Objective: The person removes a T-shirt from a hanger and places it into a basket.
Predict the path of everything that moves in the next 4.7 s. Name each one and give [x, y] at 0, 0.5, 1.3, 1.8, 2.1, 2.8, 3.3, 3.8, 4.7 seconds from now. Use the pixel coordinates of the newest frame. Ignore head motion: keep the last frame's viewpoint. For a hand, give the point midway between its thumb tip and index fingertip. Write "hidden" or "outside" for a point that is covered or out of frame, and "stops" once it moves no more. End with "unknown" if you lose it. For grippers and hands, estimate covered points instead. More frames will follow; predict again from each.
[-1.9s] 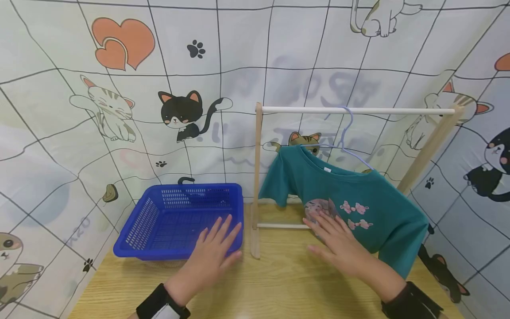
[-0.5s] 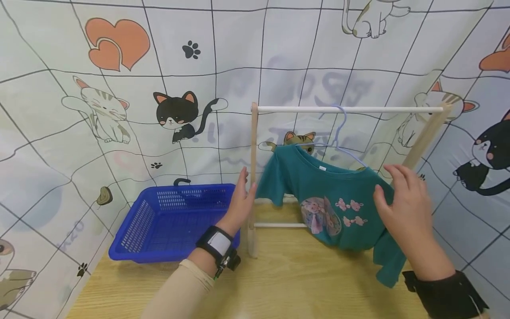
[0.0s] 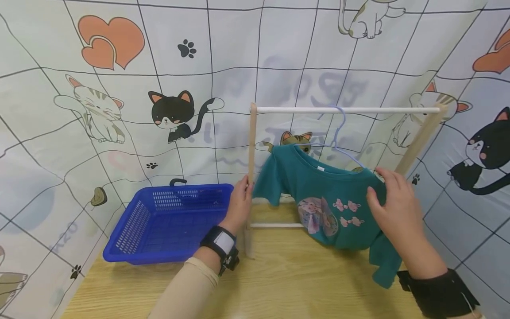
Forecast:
teal T-shirt: [331, 200] [329, 200] [326, 199] [327, 192] [327, 194] [326, 209] [326, 223] [325, 234] [334, 244]
light blue wire hanger: [334, 148] [333, 148] [331, 147] [342, 138] [347, 141] [346, 159] [340, 182] [331, 197] [320, 215]
left hand: [254, 178] [254, 179] [253, 179] [253, 179] [253, 179] [253, 178] [253, 179] [252, 179] [276, 210]
right hand: [377, 177] [377, 180] [376, 180] [385, 177] [389, 182] [387, 201] [383, 217] [377, 225] [373, 233]

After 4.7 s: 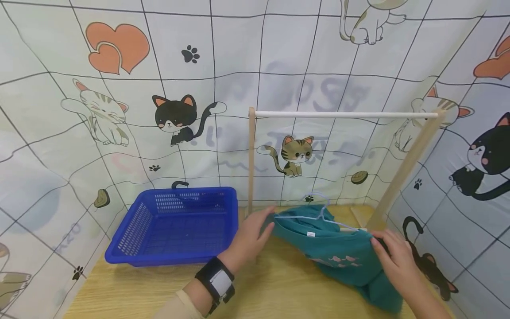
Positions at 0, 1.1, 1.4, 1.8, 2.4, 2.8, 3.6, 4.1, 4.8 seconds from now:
teal T-shirt: [335, 248] [308, 259] [300, 262] [293, 253] [294, 255] [294, 255] [294, 256] [290, 264] [289, 262]
light blue wire hanger: [321, 219] [303, 234] [298, 239] [302, 260] [311, 258] [316, 256] [324, 251] [314, 257] [302, 263]
left hand: [277, 213] [259, 254] [255, 259] [263, 272] [253, 268] [247, 268] [237, 260] [235, 251] [260, 274]
right hand: [374, 237] [350, 237] [327, 240] [308, 253] [320, 254] [327, 251] [337, 246] [325, 251] [311, 256]

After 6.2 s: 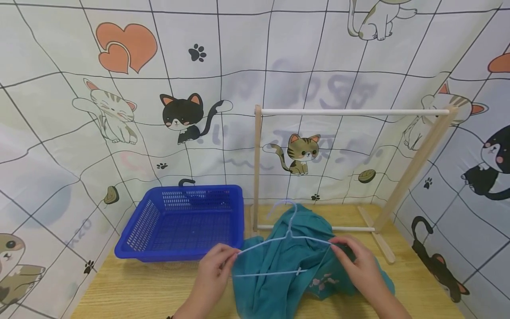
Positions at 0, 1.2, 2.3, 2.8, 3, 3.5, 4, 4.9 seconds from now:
light blue wire hanger: [288, 248] [269, 243] [265, 237] [266, 238] [273, 239] [286, 249] [297, 249] [349, 238]
left hand: [242, 255] [219, 248] [217, 248] [220, 249] [223, 251] [238, 256] [248, 251] [251, 198]
right hand: [335, 244] [346, 242] [349, 242] [352, 238] [352, 235] [342, 247] [359, 251] [427, 259]

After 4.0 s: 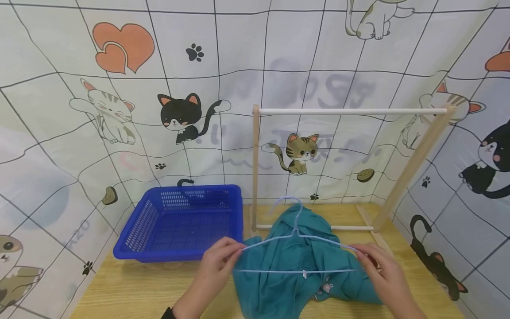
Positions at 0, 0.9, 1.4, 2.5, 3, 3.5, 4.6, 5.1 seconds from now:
light blue wire hanger: [296, 248] [348, 237] [364, 237] [363, 234] [362, 183] [334, 153] [322, 162] [322, 167]
left hand: [247, 251] [250, 198] [255, 181] stops
right hand: [358, 250] [425, 257] [445, 263] [439, 260] [433, 210] [400, 170] [379, 182] [374, 190]

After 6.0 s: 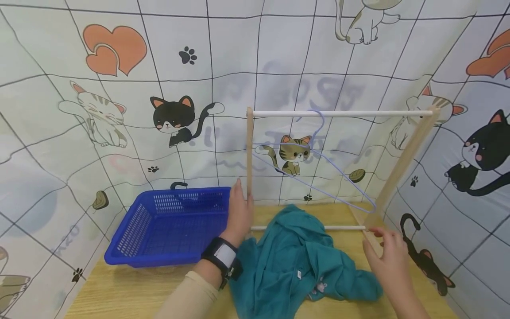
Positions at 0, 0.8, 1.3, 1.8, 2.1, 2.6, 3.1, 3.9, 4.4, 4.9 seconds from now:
teal T-shirt: [292, 261] [292, 261] [291, 261] [289, 262] [285, 262] [279, 268] [272, 273] [267, 274] [266, 271] [261, 266]
left hand: [249, 186] [277, 272] [267, 291] [267, 290] [269, 288] [273, 283] [274, 270] [273, 270] [269, 264] [263, 258]
right hand: [370, 234] [349, 250] [332, 246] [311, 241] [306, 256] [292, 274] [276, 271] [277, 267] [302, 256] [316, 255]

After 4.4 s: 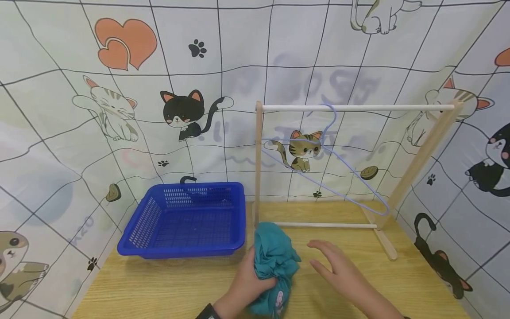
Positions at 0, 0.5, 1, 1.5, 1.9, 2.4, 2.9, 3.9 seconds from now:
teal T-shirt: [274, 268] [268, 263] [251, 244] [234, 231] [219, 221] [208, 216] [198, 217] [191, 224]
left hand: [277, 261] [271, 255] [250, 238] [233, 225] [217, 216] [204, 212] [193, 212] [184, 217]
right hand: [310, 254] [325, 253] [327, 252] [330, 251] [332, 251] stops

